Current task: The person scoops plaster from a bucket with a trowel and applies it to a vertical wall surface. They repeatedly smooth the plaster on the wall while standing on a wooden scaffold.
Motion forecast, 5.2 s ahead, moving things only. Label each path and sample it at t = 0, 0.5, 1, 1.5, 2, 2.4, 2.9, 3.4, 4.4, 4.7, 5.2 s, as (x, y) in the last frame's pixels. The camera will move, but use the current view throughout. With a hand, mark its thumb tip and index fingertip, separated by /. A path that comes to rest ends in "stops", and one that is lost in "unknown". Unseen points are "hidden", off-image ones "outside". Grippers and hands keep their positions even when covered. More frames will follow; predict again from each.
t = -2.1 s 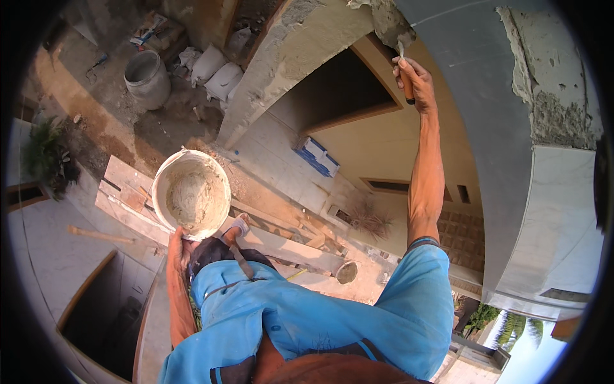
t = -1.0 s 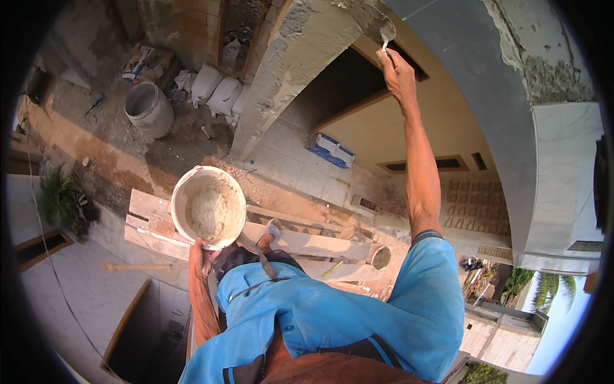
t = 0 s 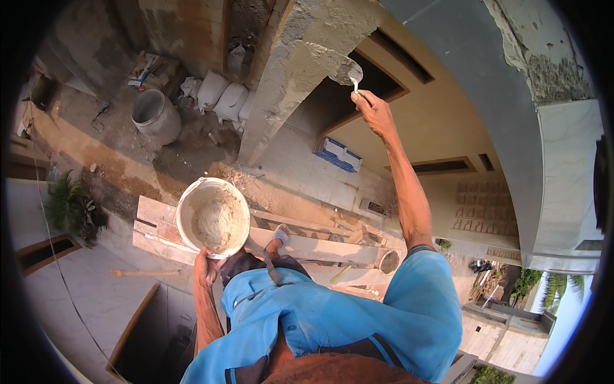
pointed trowel with yellow handle: (351, 75) (379, 32) (353, 61) (411, 38) (410, 57) (379, 34) (367, 32) (351, 57) (345, 80) (375, 28) (387, 46)
right hand: (354, 94)/(355, 98) (378, 50)/(378, 57) (352, 79)/(356, 88) (410, 58)/(415, 61) (405, 78)/(410, 78) (378, 52)/(380, 56) (367, 49)/(368, 57) (352, 75)/(354, 80) (351, 90)/(360, 101) (378, 40)/(386, 52) (391, 53)/(393, 63)

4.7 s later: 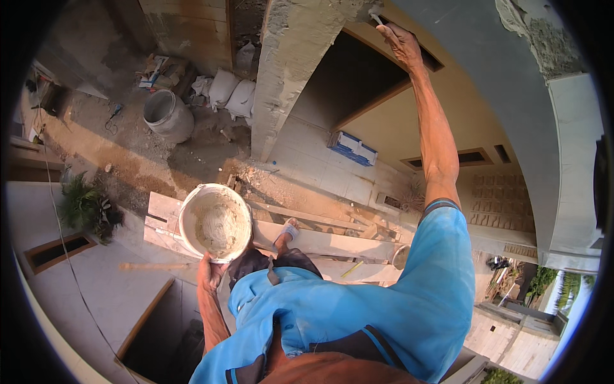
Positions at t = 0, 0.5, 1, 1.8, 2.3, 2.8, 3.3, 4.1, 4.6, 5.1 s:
white plaster bucket: (216, 223) (213, 229) (218, 222) (217, 223) (217, 226) (218, 221) (212, 231) (215, 222) (237, 181) (239, 182)
pointed trowel with yellow handle: (374, 14) (392, 34) (366, 22) (379, 12) (343, 59) (338, 41) (316, 92) (309, 115) (291, 212) (307, 201)
left hand: (209, 250)/(218, 245) (208, 256)/(215, 250) (217, 253)/(222, 245) (214, 251)/(221, 244) (216, 253)/(220, 247) (216, 250)/(221, 244) (210, 259)/(214, 253) (212, 250)/(218, 244) (227, 218)/(227, 209) (237, 218)/(238, 207)
right hand: (378, 27)/(389, 40) (396, 41)/(400, 52) (373, 42)/(378, 43) (384, 28)/(393, 33) (348, 70)/(358, 75) (342, 56)/(351, 62) (320, 100)/(327, 102) (313, 122)/(321, 126) (306, 222)/(308, 231) (312, 233)/(316, 218)

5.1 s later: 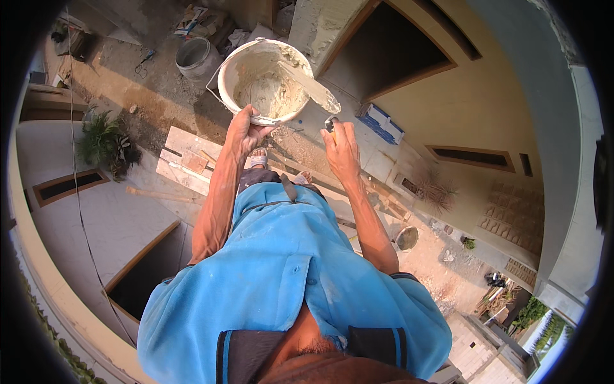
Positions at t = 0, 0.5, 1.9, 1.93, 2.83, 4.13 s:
white plaster bucket: (266, 82) (244, 75) (200, 142) (200, 142) (217, 127) (265, 70)
pointed trowel with yellow handle: (326, 103) (332, 147) (387, 0) (384, 2) (360, 62) (328, 103)
left hand: (256, 111)/(259, 108) (241, 105)/(257, 101) (194, 172)/(197, 167) (194, 173)/(197, 167) (209, 158)/(215, 154) (245, 103)/(239, 93)
right hand: (326, 135)/(332, 122) (334, 170)/(341, 161) (397, 2)/(379, 8) (394, 5)/(376, 11) (378, 73)/(358, 80) (346, 127)/(346, 115)

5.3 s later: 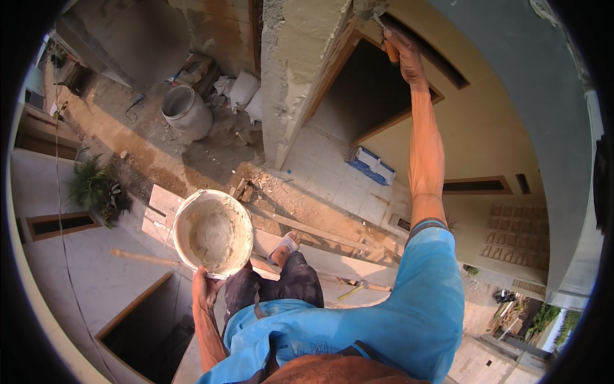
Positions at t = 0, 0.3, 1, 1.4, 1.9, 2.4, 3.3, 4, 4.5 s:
white plaster bucket: (213, 233) (212, 234) (210, 228) (208, 227) (204, 226) stops
pointed trowel with yellow handle: (378, 20) (379, 45) (397, 17) (357, 49) (382, 6) (335, 61) (316, 95) (320, 96) (351, 28)
left hand: (207, 265)/(210, 257) (206, 266)/(211, 257) (199, 259)/(208, 254) (195, 256)/(205, 254) (194, 255)/(203, 251) (192, 261)/(200, 256) (192, 257)/(200, 252) (191, 258)/(199, 251) (190, 255)/(196, 247)
right hand: (388, 35)/(380, 35) (392, 56)/(381, 57) (396, 42)/(407, 41) (360, 72)/(369, 72) (380, 31)/(395, 28) (333, 84)/(343, 86) (322, 107)/(331, 107) (320, 105)/(330, 108) (371, 29)/(348, 41)

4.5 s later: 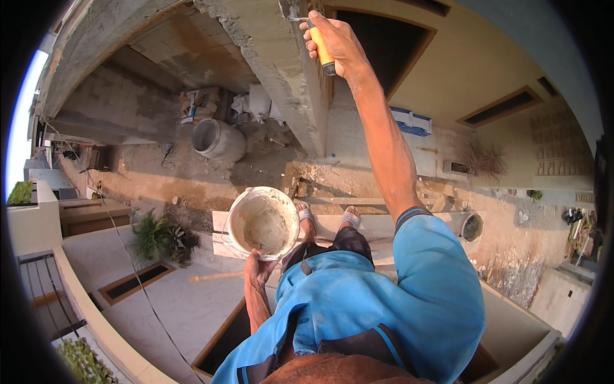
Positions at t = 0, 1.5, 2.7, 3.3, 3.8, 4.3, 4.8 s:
white plaster bucket: (263, 223) (259, 178) (266, 179) (253, 185) (235, 244) (230, 237) (237, 222)
pointed trowel with yellow handle: (299, 21) (283, 194) (321, 186) (303, 138) (276, 48) (288, 50) (284, 27)
left hand: (260, 249)/(264, 242) (260, 210)/(264, 208) (249, 203)/(234, 181) (255, 218)/(259, 210) (240, 267)/(244, 261) (233, 261)/(239, 256) (239, 246)/(245, 241)
right hand: (313, 15)/(304, 31) (304, 206)/(309, 211) (349, 195)/(339, 184) (306, 171)/(314, 165) (280, 65)/(293, 64) (294, 65)/(305, 58) (287, 45)/(305, 47)

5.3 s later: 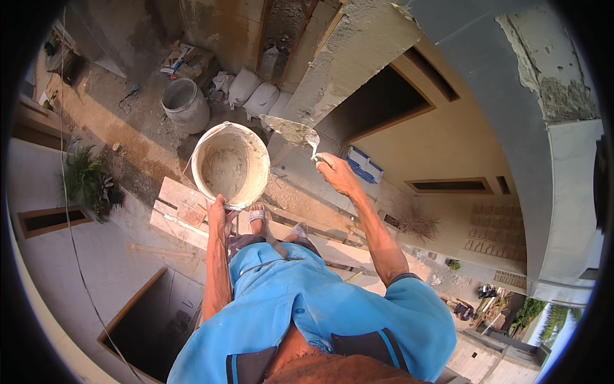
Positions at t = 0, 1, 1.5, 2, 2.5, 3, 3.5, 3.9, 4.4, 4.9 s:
white plaster bucket: (231, 166) (307, 137) (309, 134) (314, 134) (311, 139) (302, 137) (317, 145) (310, 144) (306, 140) (308, 138)
pointed trowel with yellow handle: (307, 139) (312, 171) (341, 142) (300, 150) (329, 127) (330, 148) (314, 140) (341, 131) (337, 140) (325, 156)
left hand: (221, 194)/(221, 190) (277, 175)/(271, 160) (279, 171)/(274, 154) (280, 172)/(277, 158) (283, 172)/(274, 146) (284, 174)/(270, 151) (288, 181)/(285, 168) (277, 176)/(273, 157) (273, 175)/(266, 155) (277, 181)/(267, 145)
right hand: (319, 160)/(318, 154) (318, 184)/(323, 183) (330, 174)/(336, 173) (314, 183)/(319, 161) (337, 165)/(344, 150) (332, 166)/(338, 176) (314, 173)/(321, 166) (335, 165)/(342, 156) (328, 166)/(337, 163) (323, 171)/(326, 186)

